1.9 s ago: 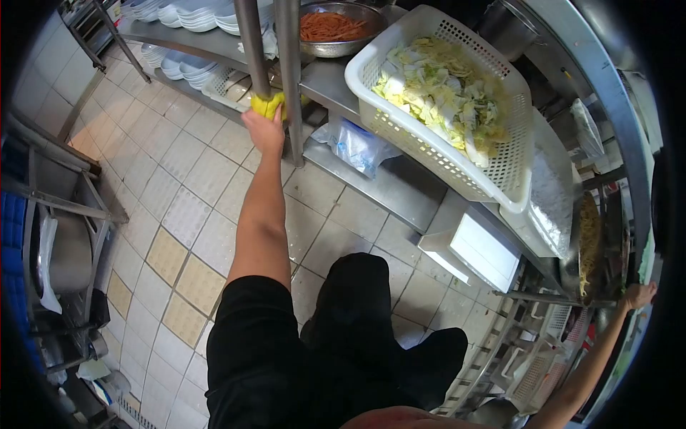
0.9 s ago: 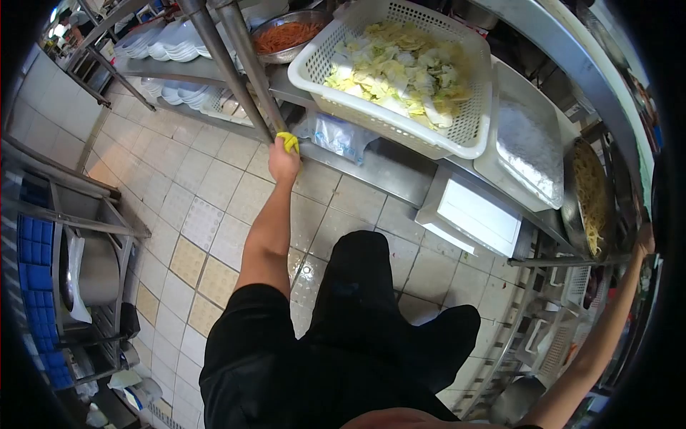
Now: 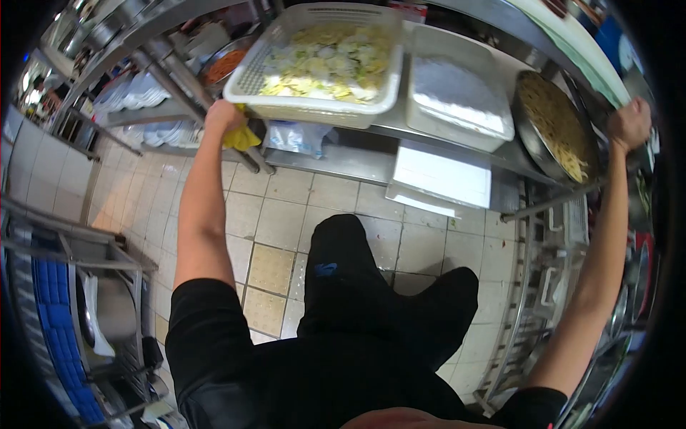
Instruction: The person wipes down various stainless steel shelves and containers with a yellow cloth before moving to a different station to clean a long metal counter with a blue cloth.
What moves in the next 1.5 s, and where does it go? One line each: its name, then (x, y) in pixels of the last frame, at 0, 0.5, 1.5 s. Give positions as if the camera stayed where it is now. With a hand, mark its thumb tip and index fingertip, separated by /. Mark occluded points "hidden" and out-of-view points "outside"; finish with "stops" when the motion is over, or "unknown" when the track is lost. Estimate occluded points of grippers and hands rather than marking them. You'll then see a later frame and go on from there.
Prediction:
yellow cloth: (240, 132) (271, 166) (301, 165)
left hand: (236, 114)/(232, 107) (258, 160)/(249, 157) (321, 164)/(308, 158)

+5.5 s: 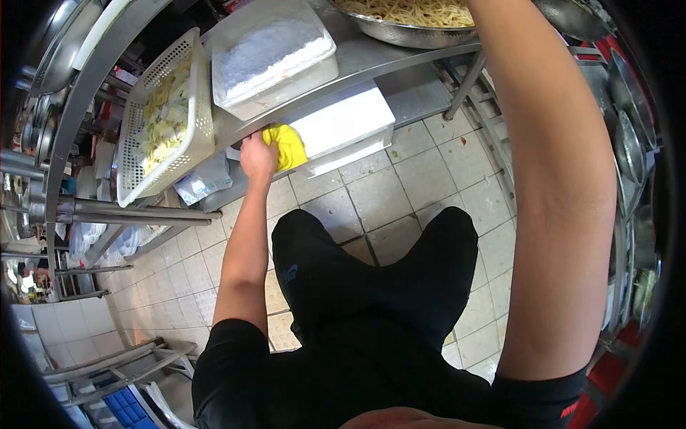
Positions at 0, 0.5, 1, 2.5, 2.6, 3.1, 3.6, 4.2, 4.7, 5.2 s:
yellow cloth: hidden (356, 112) (338, 121) (46, 156) (43, 173) (44, 149) (43, 176) (46, 152) (43, 194) (59, 112)

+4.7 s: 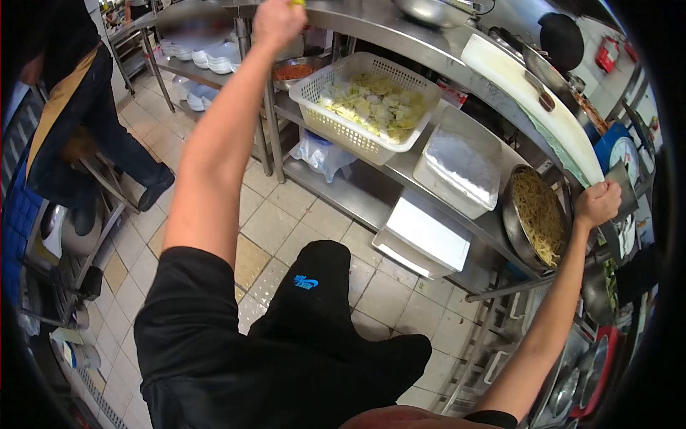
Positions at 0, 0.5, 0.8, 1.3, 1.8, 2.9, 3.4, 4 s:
yellow cloth: (296, 3) (399, 21) (246, 8) (158, 383) (215, 60) (122, 338) (137, 337) (162, 208)
left hand: (302, 6)/outside (431, 34)/(420, 33) (268, 17)/(262, 21) (149, 344)/(150, 348) (196, 35)/(210, 57) (71, 283)/(101, 311) (98, 280)/(123, 305) (134, 160)/(156, 189)
right hand: (604, 181)/(606, 181) (600, 184)/(606, 185) (596, 184)/(602, 181) (492, 376)/(490, 383) (520, 237)/(514, 247) (481, 223)/(477, 233) (481, 230)/(475, 242) (470, 217)/(461, 222)

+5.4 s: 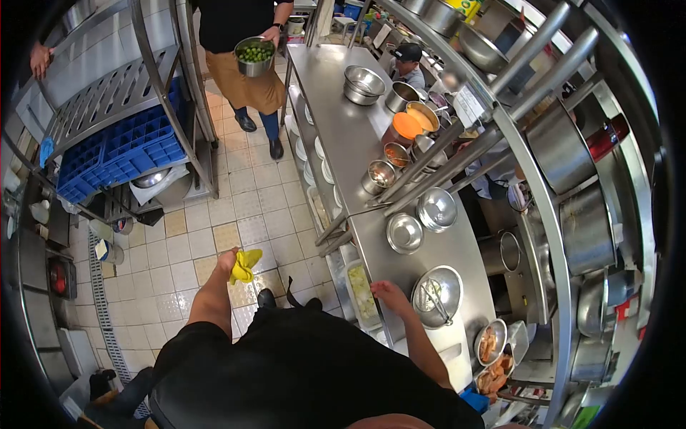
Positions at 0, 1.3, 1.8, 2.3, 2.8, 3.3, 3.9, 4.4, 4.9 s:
yellow cloth: (245, 265) (313, 214) (337, 165) (329, 145) (312, 106) (296, 70) (295, 61) (215, 60) (224, 46)
long cream towel: hidden (324, 19) (324, 19) (324, 19) (324, 19) (324, 19) outside (350, 4) outside
left hand: (236, 246)/(243, 255) (310, 190)/(322, 199) (347, 185)/(348, 169) (336, 145)/(337, 135) (318, 102)/(320, 97) (302, 66)/(304, 63) (289, 49)/(293, 47) (219, 51)/(220, 52) (229, 35)/(228, 36)
right hand: (374, 294)/(369, 286) (378, 272)/(374, 267) (344, 218)/(342, 213) (325, 168)/(326, 167) (309, 133)/(310, 133) (301, 65)/(301, 65) outside outside outside

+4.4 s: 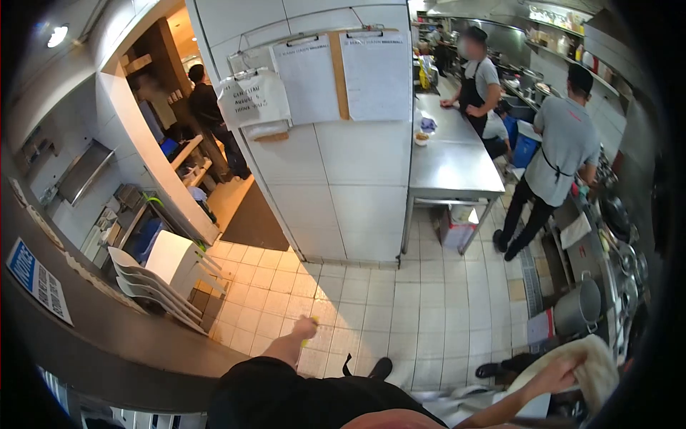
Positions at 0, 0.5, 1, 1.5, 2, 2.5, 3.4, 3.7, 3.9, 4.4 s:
yellow cloth: (310, 328) (330, 296) (405, 275) (431, 365) outside stops
long cream towel: (579, 365) (569, 330) (556, 388) (560, 392) (565, 377) (562, 373) (545, 412) (533, 420) (538, 408) (537, 395)
left hand: (313, 329)/(317, 326) (338, 284)/(338, 281) (420, 268)/(423, 269) (437, 356)/(441, 371) outside (489, 366)/(483, 369) (499, 389)/(491, 410) (483, 402)/(472, 423) (490, 400)/(475, 428) (468, 402)/(466, 415)
right hand: (580, 354)/(585, 349) (608, 314)/(614, 315) (583, 329)/(584, 338) (548, 360)/(548, 361) (523, 397)/(531, 399) (517, 392)/(522, 398) (492, 389)/(498, 395) (473, 425)/(481, 428) (482, 379)/(480, 424) (428, 366)/(444, 410)

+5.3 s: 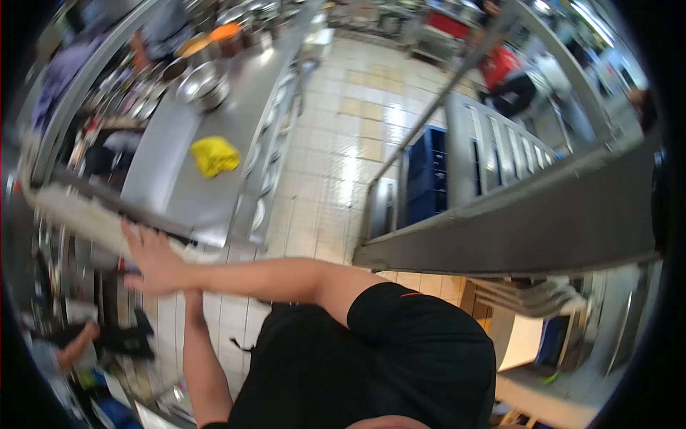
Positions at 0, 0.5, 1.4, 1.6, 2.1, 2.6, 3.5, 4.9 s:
long cream towel: (91, 220) (71, 238) (86, 223) (87, 219) (86, 210) (96, 193) (105, 218) (105, 218)
stainless steel mixing bowl: (203, 86) (203, 86) (203, 86) (203, 86) (203, 86) (203, 86) (214, 88) (195, 424)
left hand: (178, 253)/(179, 244) (159, 269)/(158, 264) (174, 269)/(172, 263) (155, 256)/(151, 253) (168, 215)/(160, 210) (172, 208)/(164, 208) (192, 241)/(177, 255) (361, 374)/(367, 368)
right hand: (130, 286)/(129, 230) (128, 234)/(136, 222) (161, 274)/(166, 259) (215, 273)/(218, 264) (260, 192)/(267, 191) (214, 139)/(219, 144) (233, 83)/(232, 85) (191, 409)/(191, 403)

